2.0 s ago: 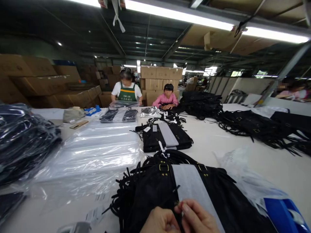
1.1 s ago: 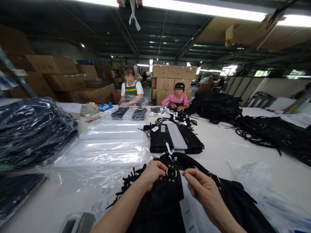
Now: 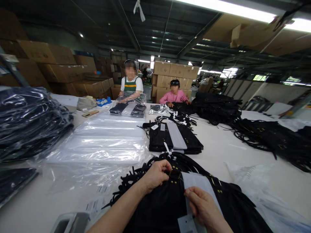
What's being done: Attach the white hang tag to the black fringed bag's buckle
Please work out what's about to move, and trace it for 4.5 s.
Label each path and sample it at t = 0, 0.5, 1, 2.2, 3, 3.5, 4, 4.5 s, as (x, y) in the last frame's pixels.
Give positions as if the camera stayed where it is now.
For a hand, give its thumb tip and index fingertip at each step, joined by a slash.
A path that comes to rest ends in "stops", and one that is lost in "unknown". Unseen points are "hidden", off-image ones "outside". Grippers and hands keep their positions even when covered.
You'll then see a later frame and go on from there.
long pale hang tag with barcodes: (187, 225) (186, 222) hidden (186, 201) (182, 203) (180, 202) (177, 203) (176, 201)
left hand: (168, 180)/(171, 172) (169, 181)/(171, 173) (156, 170)/(162, 171) (170, 192)/(174, 188) (177, 195)/(180, 200) (175, 193)/(179, 199) (173, 194)/(175, 201) (171, 192)/(173, 197)
right hand: (184, 189)/(187, 198) (189, 189)/(190, 199) (177, 186)/(179, 186) (193, 207)/(187, 197) (184, 192)/(182, 196) (183, 192)/(180, 197) (181, 194)/(178, 201) (178, 188)/(177, 194)

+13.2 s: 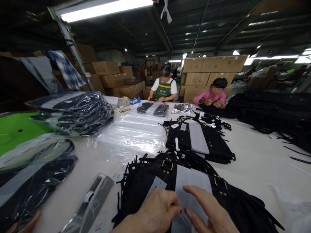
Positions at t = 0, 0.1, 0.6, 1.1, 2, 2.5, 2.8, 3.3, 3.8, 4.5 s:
small white hang tag with string: (182, 223) (181, 216) (180, 191) (179, 189) (179, 197) (180, 196) (182, 194) (186, 190) (179, 184) (182, 185)
left hand: (175, 210)/(176, 218) (172, 201)/(174, 209) (160, 165)/(166, 164) (161, 165)/(165, 163) (165, 168)/(168, 163) (163, 168)/(167, 165) (162, 163)/(161, 164) (159, 155)/(159, 155) (157, 153)/(157, 152) (162, 158)/(163, 159)
right hand: (184, 213)/(177, 189) (176, 207)/(171, 193) (174, 165)/(174, 170) (174, 159)/(176, 160) (172, 170)/(174, 177) (172, 166)/(172, 170) (171, 169)/(170, 172) (176, 169)/(173, 167) (166, 157)/(162, 160) (166, 158)/(164, 162)

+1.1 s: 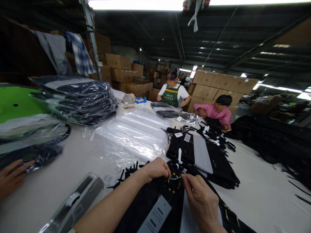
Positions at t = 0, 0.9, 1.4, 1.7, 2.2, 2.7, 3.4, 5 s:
small white hang tag with string: (188, 217) (185, 227) (186, 226) (189, 223) (194, 219) (186, 209) (188, 210) (168, 197)
left hand: (166, 179)/(171, 178) (169, 183)/(173, 178) (167, 183)/(172, 180) (166, 176)/(165, 177) (166, 167)/(165, 166) (164, 164)/(163, 163) (168, 170)/(168, 172) (163, 205)/(155, 199)
right hand: (185, 177)/(184, 178) (180, 189)/(179, 198) (179, 184)/(176, 187) (175, 186)/(172, 188) (182, 187)/(178, 184) (172, 170)/(167, 173) (171, 172)/(168, 175) (169, 195)/(169, 195)

